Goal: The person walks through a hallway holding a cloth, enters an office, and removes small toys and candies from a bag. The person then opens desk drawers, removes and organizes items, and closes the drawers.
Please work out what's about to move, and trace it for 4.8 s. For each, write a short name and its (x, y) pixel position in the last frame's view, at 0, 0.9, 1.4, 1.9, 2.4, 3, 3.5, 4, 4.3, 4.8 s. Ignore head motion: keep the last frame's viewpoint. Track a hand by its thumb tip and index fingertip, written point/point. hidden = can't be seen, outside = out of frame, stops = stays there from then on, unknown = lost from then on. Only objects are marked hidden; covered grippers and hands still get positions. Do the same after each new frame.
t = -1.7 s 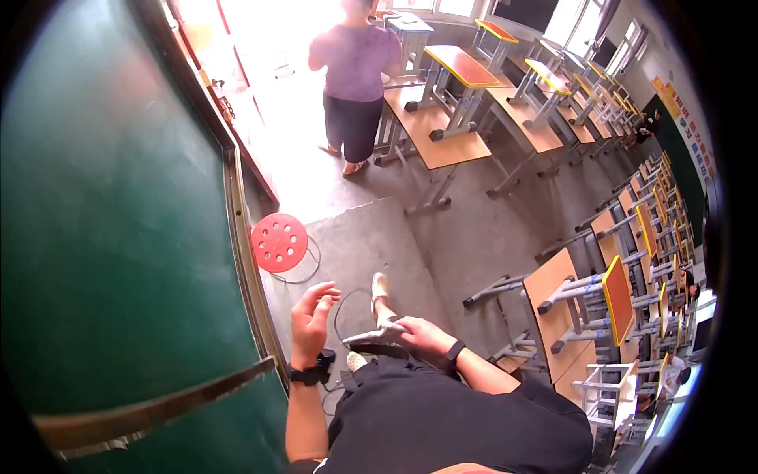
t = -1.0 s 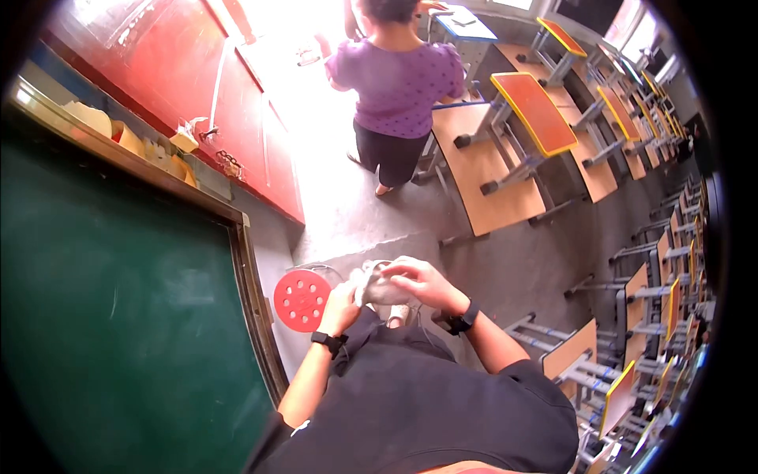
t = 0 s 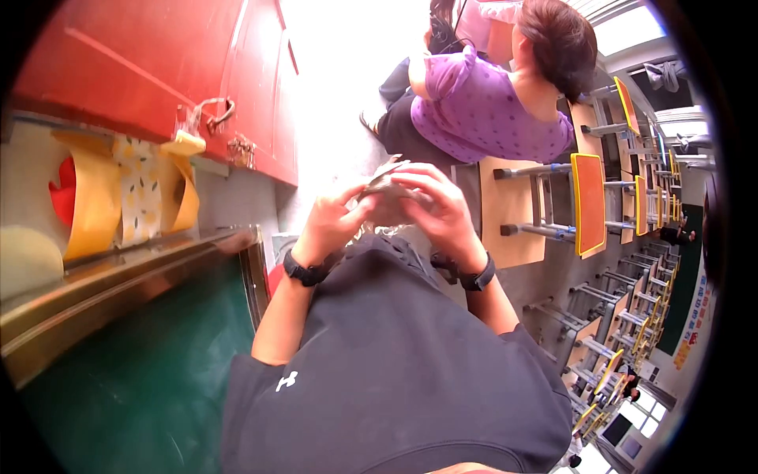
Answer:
gray cleaning cloth: (384, 193) (365, 43) outside outside outside outside outside outside outside outside
left hand: (373, 198)/(375, 185) (366, 38)/(370, 43) outside outside outside outside outside outside outside outside
right hand: (405, 203)/(395, 178) (370, 50)/(376, 31) outside outside outside outside outside outside outside outside

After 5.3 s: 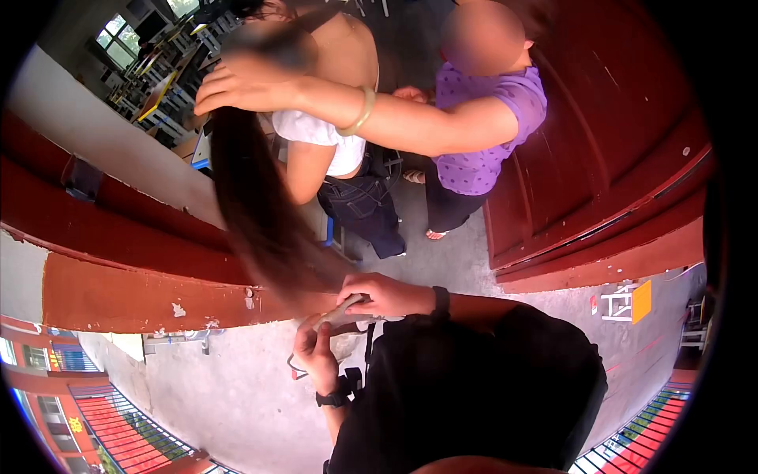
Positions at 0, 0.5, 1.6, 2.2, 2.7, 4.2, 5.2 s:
gray cleaning cloth: (338, 310) (378, 334) (395, 318) (386, 303) (387, 295) (385, 320) (387, 347)
left hand: (325, 325)/(319, 316) (362, 335)/(359, 327) (384, 319)/(385, 310) (371, 306)/(375, 297) (375, 302)/(374, 285) (371, 317)/(374, 310) (371, 348)/(373, 343)
right hand: (347, 311)/(338, 303) (393, 332)/(381, 323) (396, 332)/(391, 309) (391, 310)/(390, 296) (394, 304)/(394, 283) (390, 323)/(390, 311) (397, 354)/(389, 335)

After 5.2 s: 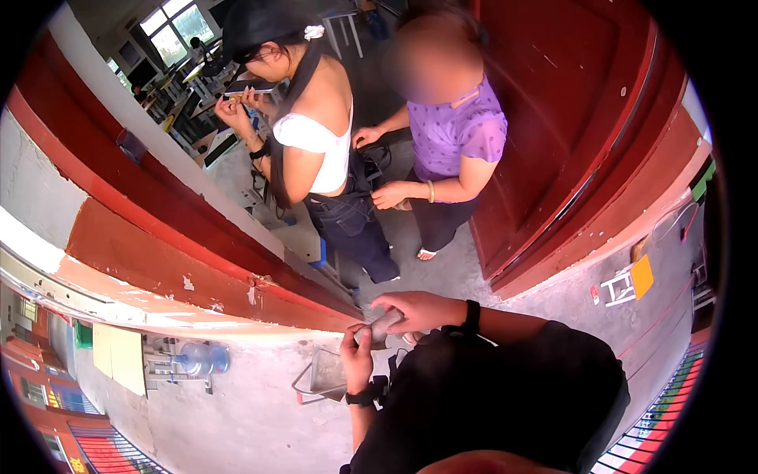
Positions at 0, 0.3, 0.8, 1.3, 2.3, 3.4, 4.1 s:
gray cleaning cloth: (380, 325) (386, 335) (376, 343) (365, 346) (312, 334) (359, 341) (558, 399)
left hand: (367, 331)/(368, 328) (384, 341)/(378, 333) (377, 352)/(368, 343) (367, 352)/(354, 344) (315, 338)/(296, 335) (359, 350)/(349, 338) (546, 399)/(548, 387)
right hand: (389, 325)/(380, 308) (398, 329)/(389, 318) (392, 344)/(383, 329) (375, 344)/(364, 327) (317, 327)/(316, 318) (369, 347)/(364, 326) (570, 411)/(571, 400)

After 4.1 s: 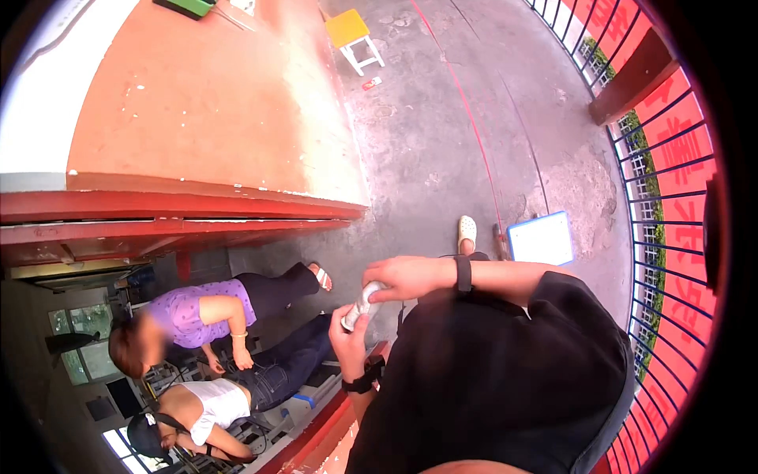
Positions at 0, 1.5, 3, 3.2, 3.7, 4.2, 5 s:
gray cleaning cloth: (362, 305) outside outside outside outside outside outside
left hand: (365, 314)/(355, 306) outside outside outside outside outside outside
right hand: (374, 298)/(367, 286) outside outside outside outside outside outside

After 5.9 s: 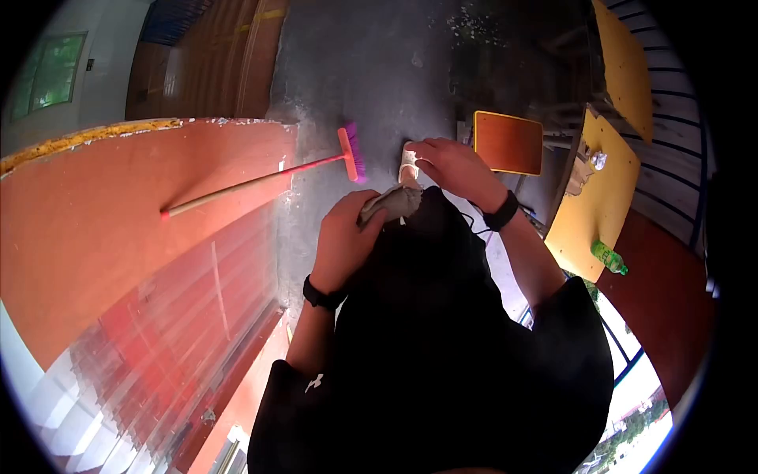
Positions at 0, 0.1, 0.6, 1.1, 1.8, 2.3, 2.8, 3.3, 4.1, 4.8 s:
gray cleaning cloth: (392, 205) (371, 137) outside hidden hidden hidden hidden hidden hidden hidden
left hand: (379, 215)/(373, 198) (353, 145)/(347, 129) outside unknown
right hand: (422, 163)/(412, 148) (378, 87)/(364, 72) outside unknown

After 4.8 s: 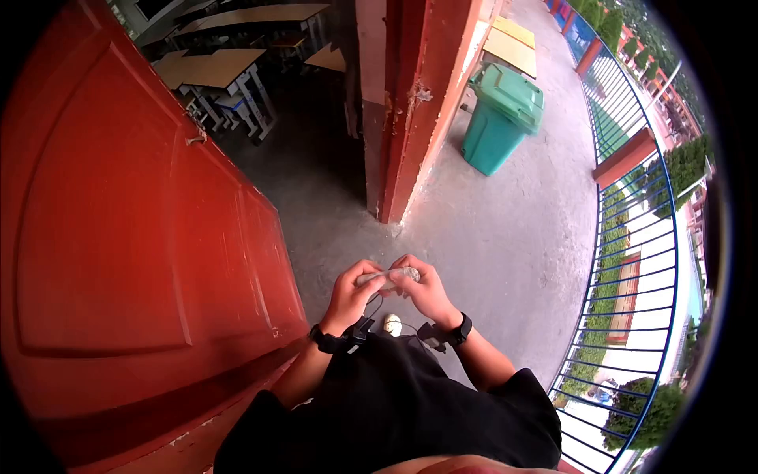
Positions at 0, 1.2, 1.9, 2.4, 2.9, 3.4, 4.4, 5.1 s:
gray cleaning cloth: (387, 277) (253, 53) (258, 12) outside outside outside outside outside
left hand: (382, 278)/(382, 278) (248, 55)/(250, 56) (254, 15)/(256, 13) outside outside outside outside outside
right hand: (392, 274)/(394, 278) (255, 50)/(256, 51) (259, 10)/(260, 10) outside outside outside outside outside

